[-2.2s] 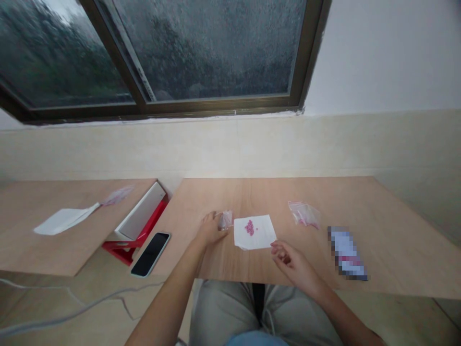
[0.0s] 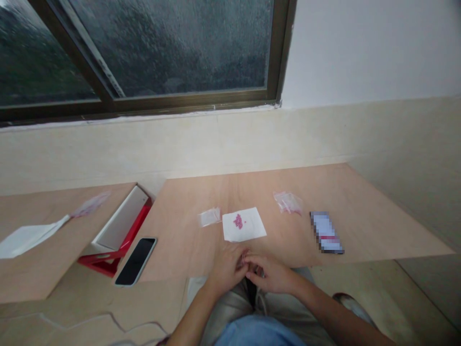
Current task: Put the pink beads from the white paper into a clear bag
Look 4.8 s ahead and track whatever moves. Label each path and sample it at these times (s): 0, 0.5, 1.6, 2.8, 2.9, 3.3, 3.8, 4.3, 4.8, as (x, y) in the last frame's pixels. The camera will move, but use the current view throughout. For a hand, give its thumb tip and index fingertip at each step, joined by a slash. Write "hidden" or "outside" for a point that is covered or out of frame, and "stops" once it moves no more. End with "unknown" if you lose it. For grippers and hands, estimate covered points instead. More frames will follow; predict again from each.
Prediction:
small clear zip bag: hidden hidden (239, 254) (227, 229) stops
left hand: (246, 267)/(251, 256) (252, 273)/(255, 264) (242, 253)/(242, 251) (231, 230)/(230, 229) stops

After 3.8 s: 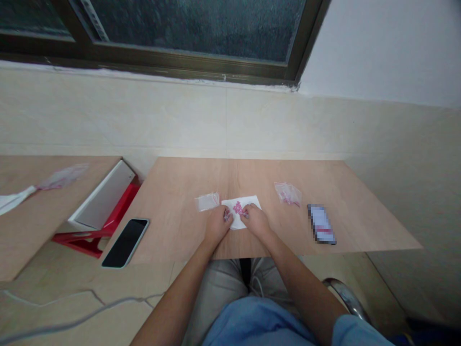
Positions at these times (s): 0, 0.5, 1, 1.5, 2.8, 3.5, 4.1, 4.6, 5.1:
right hand: (243, 214)/(244, 213) (250, 219)/(248, 219) (241, 208)/(239, 204) (243, 214)/(243, 213) (241, 212)/(239, 209) (241, 212)/(240, 210) (241, 211)/(239, 209) (240, 211)/(238, 209) (252, 199)/(249, 201)

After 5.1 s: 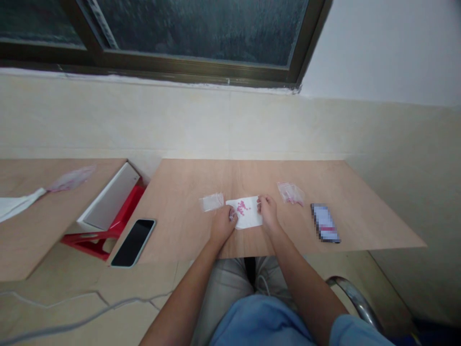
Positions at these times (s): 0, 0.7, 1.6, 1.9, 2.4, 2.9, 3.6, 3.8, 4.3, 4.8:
right hand: (256, 199)/(253, 201) (257, 206)/(254, 207) (285, 196)/(286, 194) (284, 195)/(283, 193) (278, 192)/(276, 194) (243, 205)/(240, 205) (244, 208)/(243, 209) (245, 208)/(243, 207) (245, 209)/(240, 207) (248, 207)/(244, 205)

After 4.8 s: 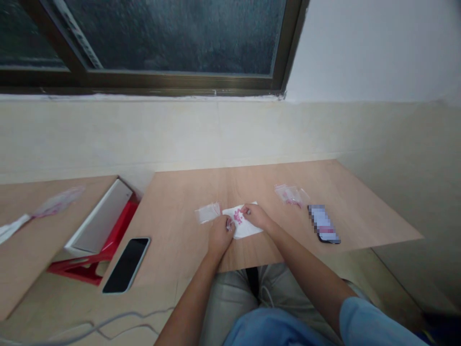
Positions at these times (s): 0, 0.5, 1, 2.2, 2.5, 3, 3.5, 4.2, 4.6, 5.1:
small clear zip bag: (229, 225) (229, 225) (227, 223) (240, 240) (241, 239) (241, 237) (227, 224) (233, 229) stops
left hand: (232, 224)/(232, 224) (231, 224)/(232, 225) (232, 222)/(232, 220) (236, 220)/(244, 220) (236, 220)/(244, 221) (237, 220)/(244, 222) (240, 225)/(233, 223) (241, 231)/(235, 228) (235, 220)/(235, 222) (230, 217)/(233, 217)
right hand: (246, 215)/(241, 213) (250, 214)/(246, 213) (247, 206)/(243, 205) (248, 242)/(248, 246) (247, 245)/(246, 249) (245, 251)/(245, 253) (254, 226)/(252, 228) (243, 214)/(241, 213) (261, 222)/(260, 227) (260, 235)/(257, 236)

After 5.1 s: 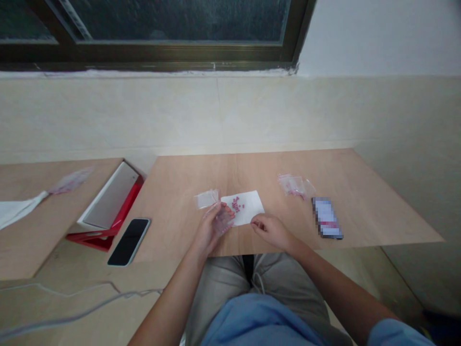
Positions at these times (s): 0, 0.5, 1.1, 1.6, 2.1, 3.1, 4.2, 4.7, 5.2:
small clear zip bag: (223, 221) (219, 216) (225, 217) (228, 225) (232, 223) (243, 222) (252, 228) (243, 225) (243, 231)
left hand: (222, 206)/(225, 206) (228, 216)/(224, 218) (230, 219)/(227, 220) (227, 208)/(236, 210) (230, 207)/(238, 209) (235, 214)/(236, 217) (245, 223)/(245, 228) (236, 222)/(234, 228) (241, 230)/(240, 235)
right hand: (254, 225)/(251, 227) (247, 210)/(248, 211) (246, 197)/(245, 198) (262, 215)/(260, 217) (257, 220)/(255, 223) (253, 222)/(252, 225) (250, 222)/(251, 223) (252, 217)/(254, 220) (249, 222)/(250, 224)

